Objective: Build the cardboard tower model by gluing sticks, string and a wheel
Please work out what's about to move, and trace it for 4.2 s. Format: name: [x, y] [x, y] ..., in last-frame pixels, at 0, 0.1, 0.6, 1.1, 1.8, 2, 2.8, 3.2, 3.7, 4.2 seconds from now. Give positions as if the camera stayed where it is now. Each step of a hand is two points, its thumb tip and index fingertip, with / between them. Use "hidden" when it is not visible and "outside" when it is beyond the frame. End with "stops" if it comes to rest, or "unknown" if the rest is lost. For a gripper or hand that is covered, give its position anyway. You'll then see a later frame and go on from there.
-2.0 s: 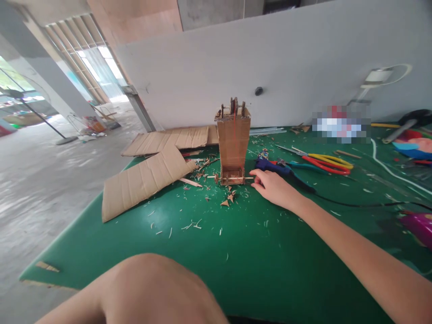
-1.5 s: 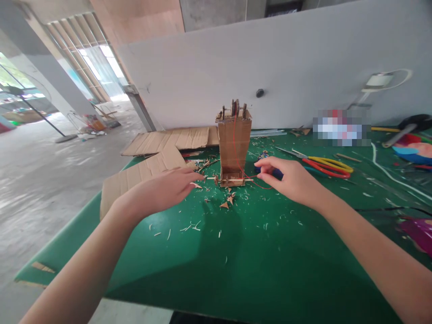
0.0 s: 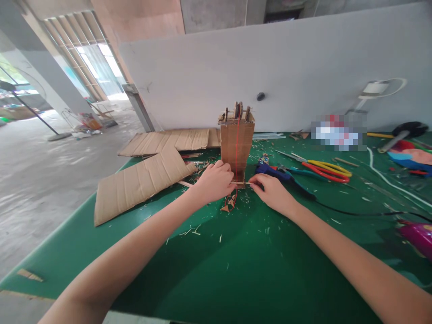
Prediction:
left hand: [236, 184]/[229, 184] [234, 182]/[228, 183] [231, 180]/[230, 184] [230, 181]/[230, 184] [227, 172]/[227, 176] [227, 174]/[227, 179] [226, 181]/[225, 186] [225, 178]/[225, 183] [226, 176]/[229, 176] [227, 176]/[232, 173]

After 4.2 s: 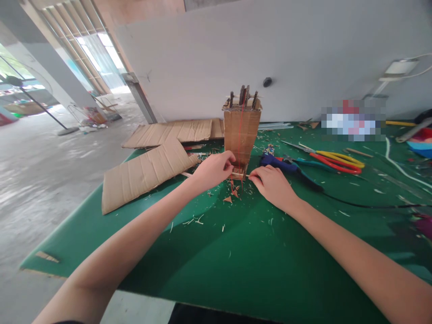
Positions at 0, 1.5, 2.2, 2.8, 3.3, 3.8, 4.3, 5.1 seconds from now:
red string: [240, 140] [241, 153] [239, 137] stops
small cardboard scraps: [232, 193] [232, 193] [232, 193] [232, 193] [232, 193] [227, 194] [223, 195] [170, 202]
left hand: [229, 167]/[235, 164] [246, 170]/[247, 171] [219, 188]/[214, 189] [229, 182]/[226, 189] [230, 179]/[226, 187] [239, 199]/[244, 188] [222, 199]/[228, 195] [163, 200]/[164, 197]
right hand: [250, 176]/[251, 180] [252, 175]/[251, 179] [244, 183]/[241, 182] [234, 188]/[235, 193] unknown

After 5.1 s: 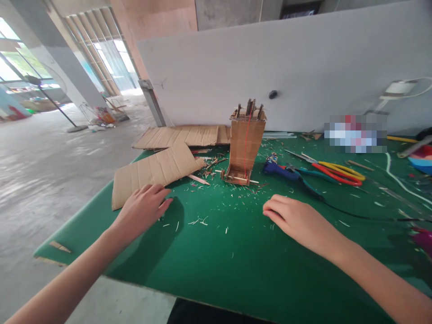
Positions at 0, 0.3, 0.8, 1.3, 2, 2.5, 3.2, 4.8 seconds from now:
small cardboard scraps: [179, 201] [160, 202] stops
left hand: [171, 199]/[172, 197] [232, 190]/[224, 189] [239, 196]/[235, 200] [219, 179]/[209, 186] [224, 178]/[229, 168] [230, 174]/[229, 177] [210, 159]/[212, 163] unknown
right hand: [267, 209]/[268, 218] [244, 221]/[243, 228] [264, 198]/[261, 204] [254, 180]/[252, 182] [304, 123]/[312, 134] [264, 153]/[270, 158] [240, 180]/[241, 183] unknown

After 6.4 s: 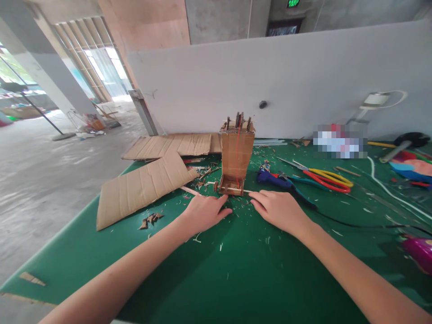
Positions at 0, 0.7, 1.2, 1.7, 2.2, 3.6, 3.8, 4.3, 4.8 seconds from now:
left hand: [230, 210]/[225, 200] [206, 189]/[197, 196] [218, 191]/[224, 176] [223, 195]/[231, 178] [210, 188]/[213, 189] [208, 190]/[219, 182] [209, 189]/[219, 181] [234, 196]/[236, 190] [242, 192]/[252, 184]
right hand: [253, 202]/[249, 197] [257, 203]/[263, 210] [273, 190]/[272, 183] [282, 184]/[282, 178] [279, 184]/[280, 177] [255, 194]/[254, 195] stops

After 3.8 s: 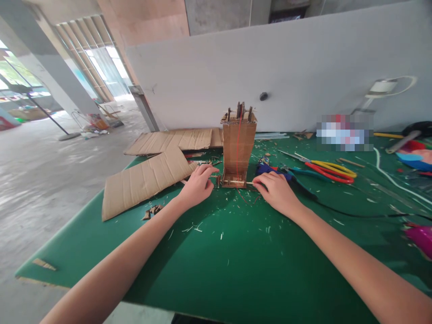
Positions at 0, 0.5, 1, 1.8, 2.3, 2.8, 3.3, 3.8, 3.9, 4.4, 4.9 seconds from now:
cardboard tower model: [238, 149] [240, 148] [240, 147] [241, 145] [238, 140] [240, 132] [242, 124] [242, 118] [234, 121] stops
red string: [239, 149] [239, 149] [241, 150] [262, 154] [271, 152] [266, 133] [262, 136] [258, 128] [260, 130] stops
left hand: [209, 181]/[220, 172] [234, 186]/[236, 181] [242, 183]/[252, 174] [262, 175]/[273, 162] [268, 175]/[284, 149] [271, 173]/[285, 118] [265, 152]/[289, 148] [261, 146]/[288, 135] [261, 145]/[286, 135] [259, 145]/[282, 136] [260, 146]/[283, 139]
right hand: [255, 183]/[254, 186] [255, 184]/[254, 186] [255, 184]/[254, 187] [254, 184]/[253, 186] [257, 184]/[254, 184] [257, 184]/[254, 187] [255, 183]/[252, 186] [254, 185]/[256, 183] [252, 187]/[256, 183] [228, 263]/[233, 268] [228, 197]/[227, 184]

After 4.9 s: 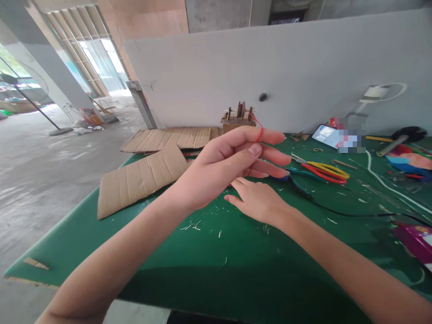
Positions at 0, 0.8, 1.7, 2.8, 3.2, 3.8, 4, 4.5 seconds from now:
cardboard tower model: [237, 122] [237, 122] [248, 148] [240, 148] [241, 151] [243, 148] [244, 148] [240, 149]
red string: [261, 133] [256, 124] [251, 120] [249, 130] [252, 133] [250, 124] [246, 122] [241, 116]
blue hot glue gun: [284, 179] [268, 172] [274, 173] stops
left hand: [265, 147]/[287, 141] [268, 136]/[273, 137] [255, 107]/[256, 107] [257, 104]/[259, 104] [261, 111]/[262, 110] [255, 108]/[254, 110] [247, 110]/[246, 113] [241, 112]/[241, 115]
right hand: [228, 196]/[226, 184] [274, 174]/[276, 174] [254, 184]/[254, 189] [254, 181]/[254, 185] [252, 181]/[253, 185] [254, 181]/[255, 185] [254, 181]/[255, 185] [251, 182]/[252, 183]

